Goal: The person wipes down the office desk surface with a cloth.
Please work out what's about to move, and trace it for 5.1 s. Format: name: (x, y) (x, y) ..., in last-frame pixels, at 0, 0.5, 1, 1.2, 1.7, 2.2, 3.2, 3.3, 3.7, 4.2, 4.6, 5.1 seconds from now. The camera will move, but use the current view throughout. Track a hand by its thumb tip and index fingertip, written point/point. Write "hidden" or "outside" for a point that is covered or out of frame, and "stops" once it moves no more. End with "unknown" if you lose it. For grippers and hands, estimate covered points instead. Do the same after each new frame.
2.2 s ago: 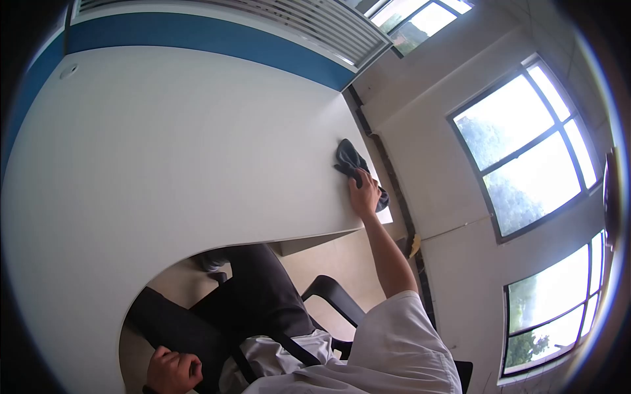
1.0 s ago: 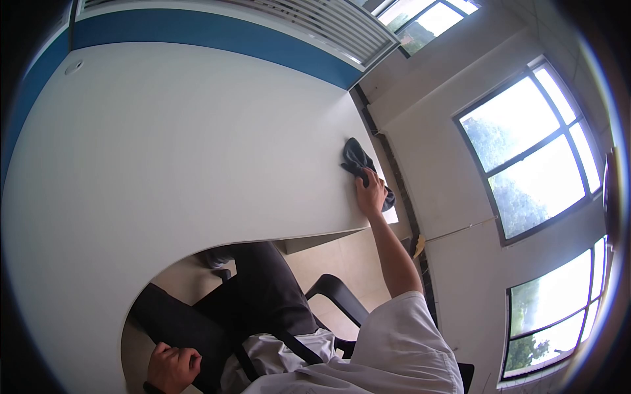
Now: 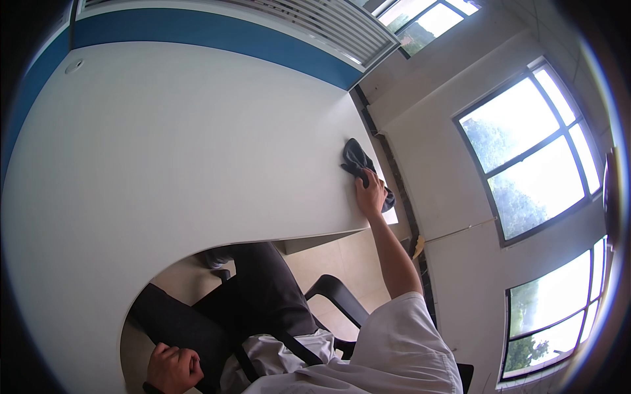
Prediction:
dark grey cloth: hidden hidden (366, 171) (366, 172) (367, 171) (368, 170) (367, 174) (367, 174) (365, 174) (359, 167) (273, 133) (128, 127)
left hand: (196, 361)/(193, 359) (194, 363)/(193, 360) (196, 366)/(195, 363) (198, 366)/(194, 365) (200, 363)/(196, 360) (197, 355)/(195, 356) (202, 364)/(198, 364) (201, 364)/(197, 364) (202, 361)/(197, 362) (197, 357)/(187, 357) (197, 356)/(189, 358) (202, 349)/(196, 345)

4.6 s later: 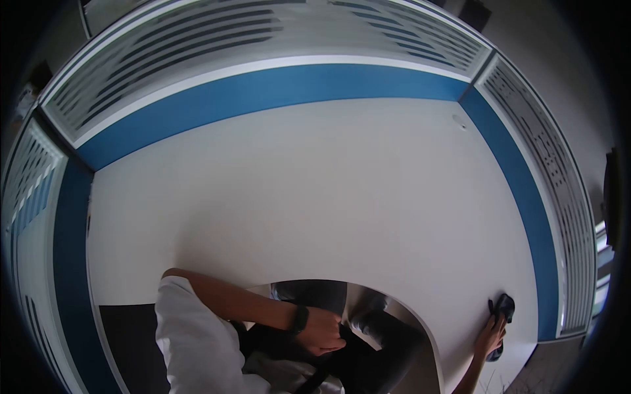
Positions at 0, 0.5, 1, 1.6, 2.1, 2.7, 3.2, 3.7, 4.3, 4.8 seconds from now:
dark grey cloth: (500, 323) (473, 226) (467, 194) (466, 197) (466, 196) (468, 199) (468, 199) (468, 199) hidden hidden
left hand: (331, 348)/(324, 340) (329, 348)/(331, 342) (322, 353)/(327, 348) (306, 350)/(305, 344) (313, 348)/(314, 343) (350, 343)/(349, 338) (353, 328)/(351, 327) (354, 326)/(349, 324) (349, 338)/(347, 338) (315, 354)/(315, 350)
right hand: (493, 319)/(502, 315) (460, 226)/(469, 216) (458, 191)/(467, 183) (449, 186)/(458, 180) stops

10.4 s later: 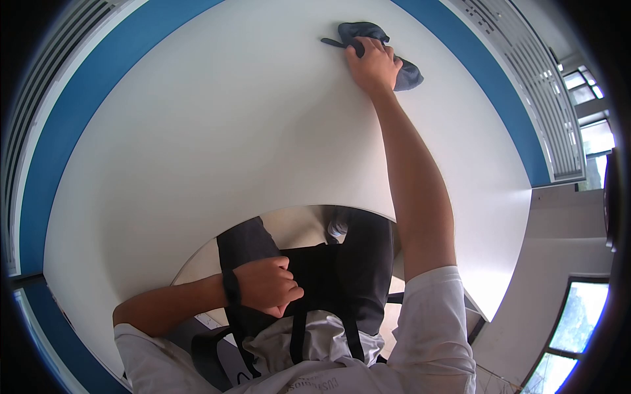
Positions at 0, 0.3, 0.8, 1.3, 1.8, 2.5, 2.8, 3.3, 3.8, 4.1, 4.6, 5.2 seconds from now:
dark grey cloth: (379, 53) (379, 53) (380, 53) (470, 115) (513, 241) (512, 254) stops

